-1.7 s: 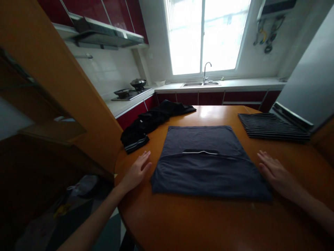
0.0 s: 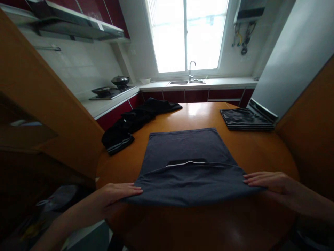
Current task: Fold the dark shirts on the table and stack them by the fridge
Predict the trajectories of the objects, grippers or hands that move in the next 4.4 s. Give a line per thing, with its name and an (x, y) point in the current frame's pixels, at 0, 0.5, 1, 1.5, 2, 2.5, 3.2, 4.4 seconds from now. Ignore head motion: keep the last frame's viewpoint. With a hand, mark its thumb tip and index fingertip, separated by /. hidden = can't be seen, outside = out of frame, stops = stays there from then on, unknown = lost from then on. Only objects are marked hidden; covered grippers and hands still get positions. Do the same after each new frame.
gray-blue shirt: (187, 169) (188, 162) (186, 158) stops
left hand: (126, 200)/(141, 192) (136, 153)/(141, 152) (153, 144)/(152, 147) (167, 140)/(167, 133) (184, 148)/(184, 139) (156, 145)/(154, 138) (184, 157)/(187, 146) (186, 149)/(186, 140)
right hand: (261, 190)/(248, 186) (236, 140)/(233, 142) (216, 137)/(217, 139) (203, 136)/(201, 128) (189, 147)/(190, 138) (212, 138)/(215, 132) (187, 155)/(186, 144) (216, 136)/(220, 129)

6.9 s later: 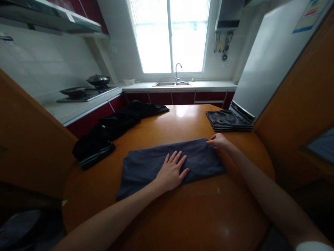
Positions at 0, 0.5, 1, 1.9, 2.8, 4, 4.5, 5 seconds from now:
gray-blue shirt: (170, 163) (171, 164) (172, 164) (157, 171) (157, 171) (147, 169) stops
right hand: (205, 143)/(209, 142) (203, 145)/(205, 145) (202, 144)/(203, 139) (176, 163)/(175, 161) (177, 177)/(171, 172) (127, 195)/(126, 195) (160, 140)/(158, 141) (159, 144)/(159, 145)

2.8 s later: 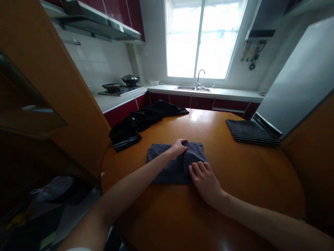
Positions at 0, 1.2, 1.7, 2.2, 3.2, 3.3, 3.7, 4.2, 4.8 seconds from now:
gray-blue shirt: (178, 165) (170, 160) stops
left hand: (188, 149)/(189, 140) (156, 150)/(161, 140) (156, 152)/(161, 141) (157, 152)/(160, 141) (172, 158)/(174, 148) (170, 158)/(173, 148) (170, 157)/(170, 146) (163, 153)/(162, 143) (165, 178)/(167, 162)
right hand: (195, 174)/(189, 169) (150, 178)/(149, 179) (181, 138)/(179, 139) (179, 141)/(178, 143) (173, 157)/(175, 147) (174, 157)/(177, 147) (187, 144)/(191, 138) (177, 177)/(175, 161) (179, 175)/(175, 161)

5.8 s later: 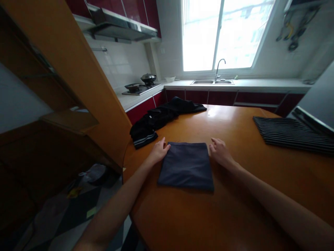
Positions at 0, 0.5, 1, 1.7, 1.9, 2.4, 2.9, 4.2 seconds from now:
gray-blue shirt: (186, 165) (187, 164) (191, 163) (260, 143) (279, 132) (294, 127) (290, 129) (286, 132)
left hand: (170, 145)/(165, 139) (170, 152)/(166, 144) (178, 155)/(172, 137) (235, 139)/(228, 125) (256, 130)/(246, 116) (275, 125)/(265, 113) unknown
right hand: (211, 143)/(210, 138) (207, 158)/(207, 153) (203, 164)/(203, 150) (275, 147)/(268, 131) (299, 137)/(291, 122) (314, 127)/(308, 117) (310, 129)/(309, 125) (232, 139)/(230, 134)

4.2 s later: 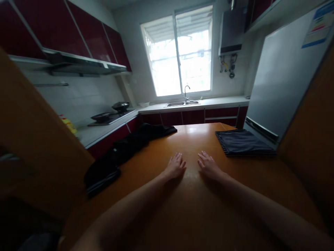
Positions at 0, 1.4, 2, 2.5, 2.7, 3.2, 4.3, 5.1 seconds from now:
black polo shirt with white tag: hidden (146, 136) (146, 138) (156, 154) (167, 160) (171, 161) (182, 190) (181, 181)
left hand: (185, 162)/(183, 155) (119, 163)/(121, 162) (141, 162)/(142, 156) (174, 193)/(173, 190) (183, 215)/(179, 212) (152, 167)/(156, 163) (152, 156)/(157, 152) (155, 136)/(155, 132)
right hand: (198, 161)/(198, 155) (181, 184)/(180, 175) (181, 184)/(180, 175) (187, 170)/(185, 166) (190, 165)/(187, 162) (181, 174)/(181, 171) (193, 190)/(197, 194) (200, 180)/(198, 183)

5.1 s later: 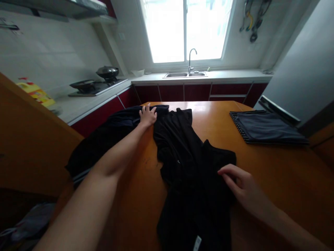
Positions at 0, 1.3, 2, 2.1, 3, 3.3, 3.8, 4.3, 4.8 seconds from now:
black polo shirt with white tag: (190, 167) (190, 167) (190, 167) (190, 167) (196, 174) (195, 175) (196, 172) (199, 168) (197, 173)
left hand: (156, 113)/(156, 108) (154, 123)/(159, 119) (155, 131)/(157, 124) (156, 146)/(157, 138) (163, 159)/(167, 149) (168, 162)/(171, 153) (140, 151)/(140, 150) (127, 174)/(131, 165) (134, 203)/(142, 189)
right hand: (222, 175)/(218, 177) (222, 169)/(216, 157) (225, 163)/(222, 153) (228, 158)/(228, 149) (235, 156)/(236, 155) (235, 158)/(236, 156) (246, 155)/(247, 152) (254, 154)/(258, 153) (247, 178)/(242, 171)

